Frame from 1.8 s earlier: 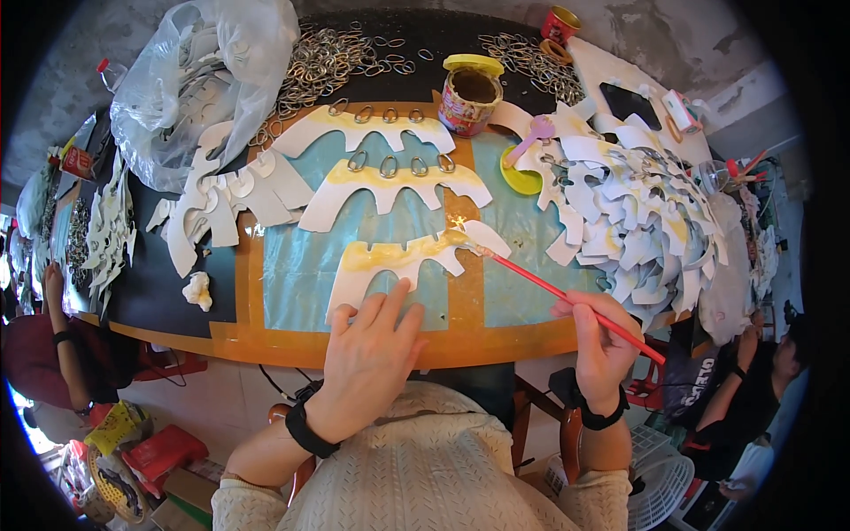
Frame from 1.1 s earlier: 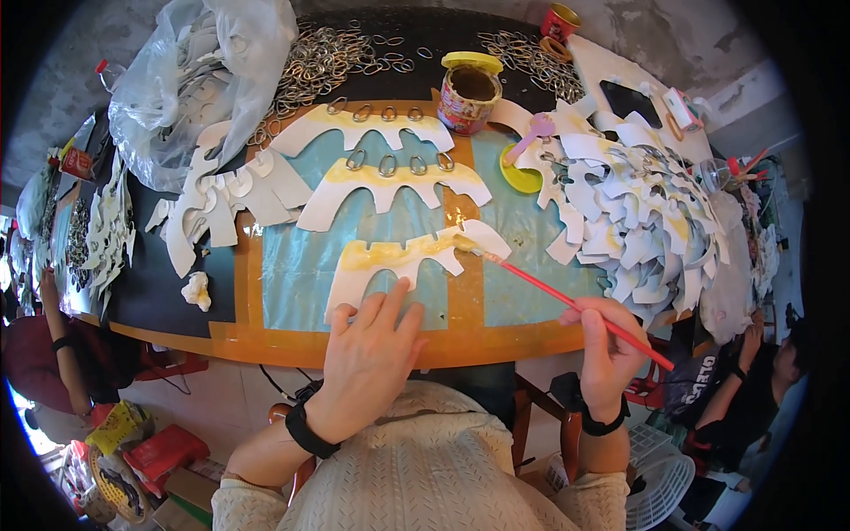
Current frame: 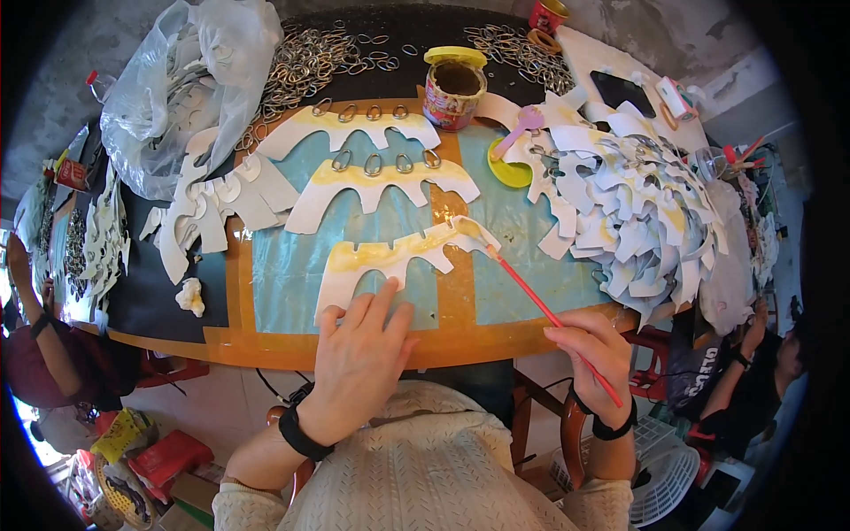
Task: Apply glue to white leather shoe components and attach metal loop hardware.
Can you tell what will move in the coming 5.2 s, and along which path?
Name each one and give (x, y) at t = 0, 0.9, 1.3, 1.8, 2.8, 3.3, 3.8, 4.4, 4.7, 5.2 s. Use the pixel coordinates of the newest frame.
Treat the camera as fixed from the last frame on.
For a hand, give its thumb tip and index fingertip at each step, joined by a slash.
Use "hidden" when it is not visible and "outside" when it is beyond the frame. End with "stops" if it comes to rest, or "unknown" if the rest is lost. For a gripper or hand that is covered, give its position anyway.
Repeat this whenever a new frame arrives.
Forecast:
red-handled glue brush: (547, 313) (552, 316) (561, 318) (533, 326) (538, 315) (533, 316) (558, 316) (566, 315) (535, 324) (502, 337)
right hand: (564, 342)/(552, 331) (564, 348)/(558, 334) (570, 351)/(570, 337) (542, 352)/(543, 334) (543, 346)/(541, 329) (535, 348)/(534, 331) (564, 345)/(563, 332) (571, 342)/(571, 329) (542, 350)/(541, 336) (508, 365)/(504, 349)

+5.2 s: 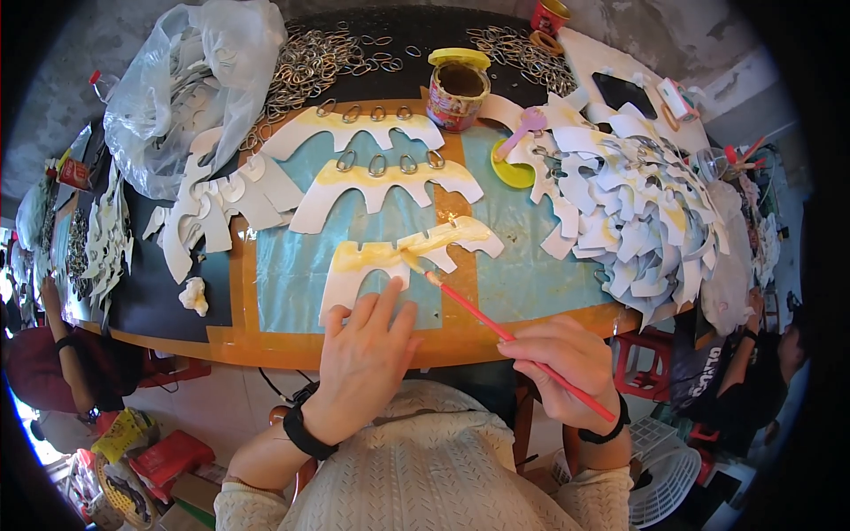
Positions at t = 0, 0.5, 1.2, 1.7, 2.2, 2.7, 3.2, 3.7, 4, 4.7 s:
red-handled glue brush: (506, 336) (515, 324) (538, 323) (495, 339) (477, 327) (447, 344) (438, 321) (450, 338) (493, 329) (497, 333)
right hand: (512, 364)/(508, 348) (518, 348)/(514, 331) (539, 353)/(539, 336) (501, 363)/(494, 349) (485, 351)/(480, 337) (452, 367)/(443, 353) (442, 339)/(430, 324) (456, 365)/(443, 351) (502, 352)/(496, 339) (504, 355)/(499, 343)

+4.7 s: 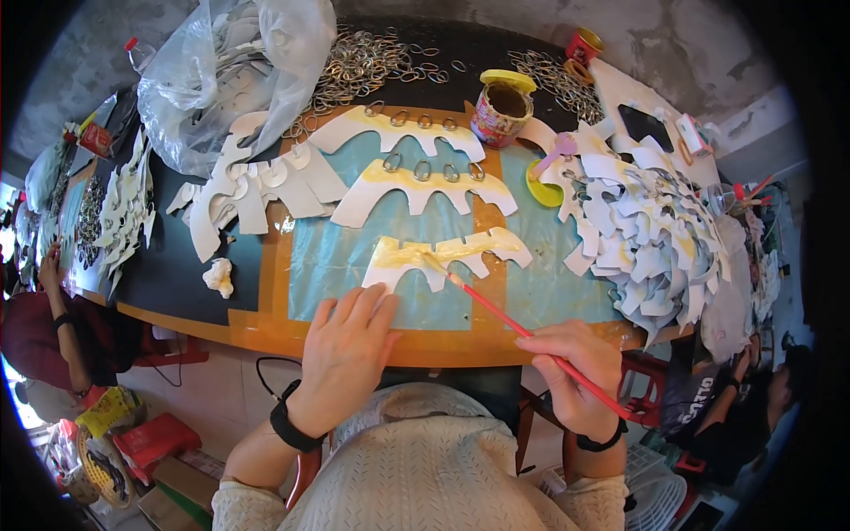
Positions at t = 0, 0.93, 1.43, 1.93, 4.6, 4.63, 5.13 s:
red-handled glue brush: (527, 336) (552, 327) (573, 322) (571, 328) (597, 295) (597, 296) (592, 325)
right hand: (531, 357)/(528, 344) (556, 347)/(552, 337) (578, 344)/(573, 333) (580, 340)/(572, 331) (615, 309)/(606, 300) (613, 310)/(604, 302) (595, 349)/(595, 339)

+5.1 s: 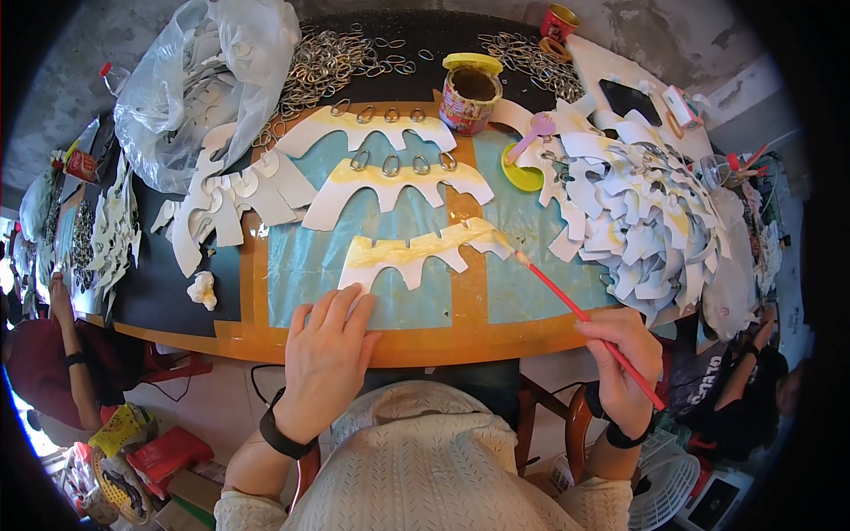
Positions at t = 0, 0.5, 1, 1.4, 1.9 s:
red-handled glue brush: (580, 315) (578, 310) (568, 317) (543, 337) (486, 340)
right hand: (586, 340)/(584, 329) (580, 333)/(578, 323) (575, 344)/(572, 332) (548, 366)/(546, 352) (489, 369)/(483, 357)

